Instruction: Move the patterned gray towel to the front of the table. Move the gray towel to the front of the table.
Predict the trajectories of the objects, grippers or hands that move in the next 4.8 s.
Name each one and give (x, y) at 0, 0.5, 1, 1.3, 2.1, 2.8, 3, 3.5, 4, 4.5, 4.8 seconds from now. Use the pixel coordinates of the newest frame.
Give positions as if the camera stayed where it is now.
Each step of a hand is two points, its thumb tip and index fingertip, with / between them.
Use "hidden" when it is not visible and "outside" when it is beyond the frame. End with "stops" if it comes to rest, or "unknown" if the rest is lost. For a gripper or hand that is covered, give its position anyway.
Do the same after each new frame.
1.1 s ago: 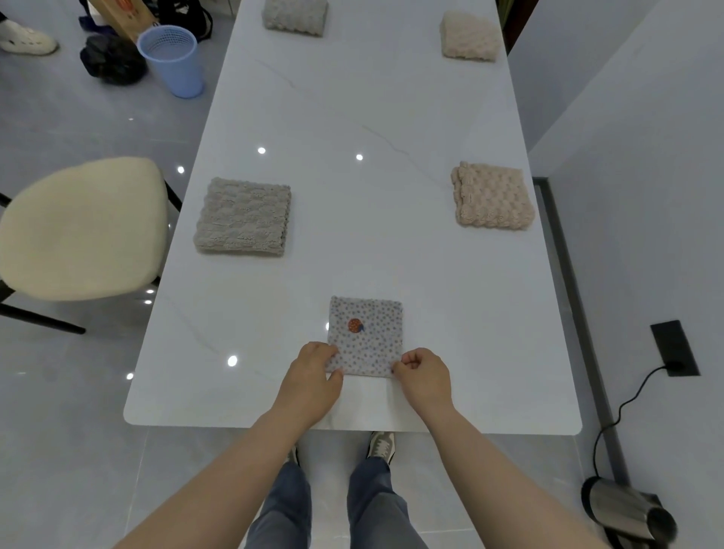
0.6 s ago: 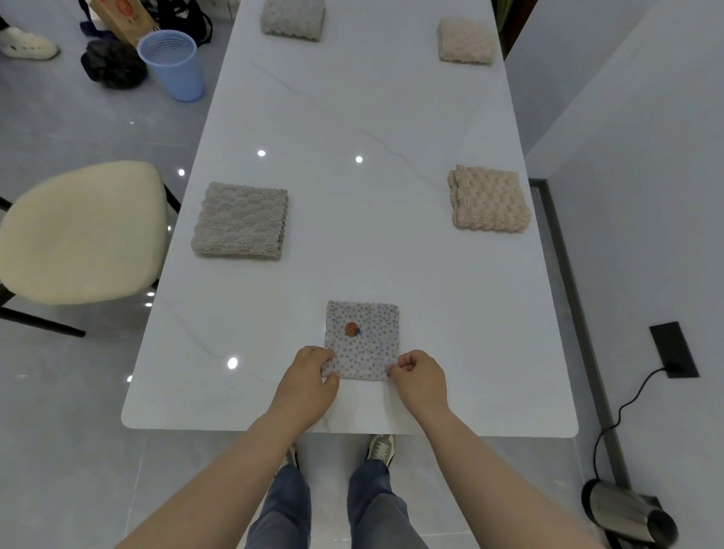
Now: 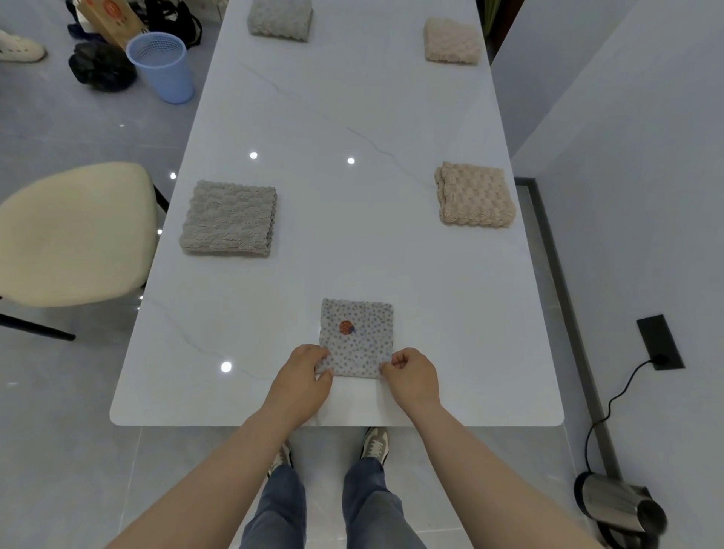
left hand: (326, 366)/(328, 343) (329, 369)/(328, 343) (339, 373)/(334, 344) (355, 373)/(348, 346) (343, 380)/(336, 357) (337, 385)/(333, 361) (335, 384)/(333, 360) (300, 378)/(303, 354) (171, 382)/(186, 356) (177, 311)/(192, 292) (191, 280)/(206, 265)
right hand: (387, 362)/(391, 365) (391, 360)/(397, 352) (396, 363)/(398, 352) (403, 365)/(401, 353) (393, 363)/(392, 353) (392, 375)/(393, 365) (392, 374)/(394, 363) (370, 366)/(365, 357) (246, 393)/(255, 379) (245, 334)/(254, 325) (252, 315)/(262, 307)

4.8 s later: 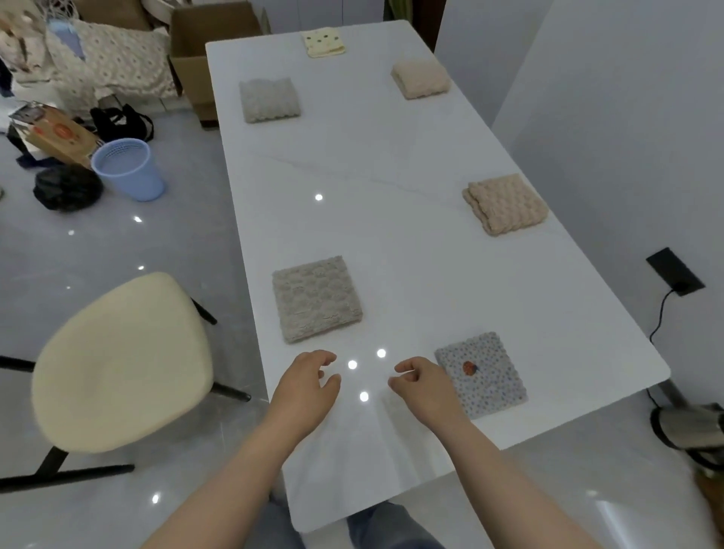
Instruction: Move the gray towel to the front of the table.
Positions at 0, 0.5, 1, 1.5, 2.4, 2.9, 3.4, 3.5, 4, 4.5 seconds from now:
folded gray towel: (317, 298) (317, 298) (317, 298) (317, 298) (312, 294) (314, 296) (309, 271) (308, 267) (307, 256) (311, 253)
left hand: (335, 367)/(336, 348) (279, 337)/(290, 325) (296, 312)/(312, 303) (315, 281)/(321, 278) (307, 257)/(310, 256) (306, 266)/(308, 263) (303, 245)/(308, 242) (302, 241)/(307, 238) (300, 229)/(306, 228) (299, 225)/(312, 223)
right hand: (393, 378)/(394, 368) (334, 371)/(342, 366) (345, 359)/(356, 354) (353, 336)/(362, 334) (332, 306)/(350, 318) (323, 309)/(331, 313) (318, 283)/(322, 285) (317, 278)/(320, 281) (313, 265)/(317, 268) (318, 261)/(330, 266)

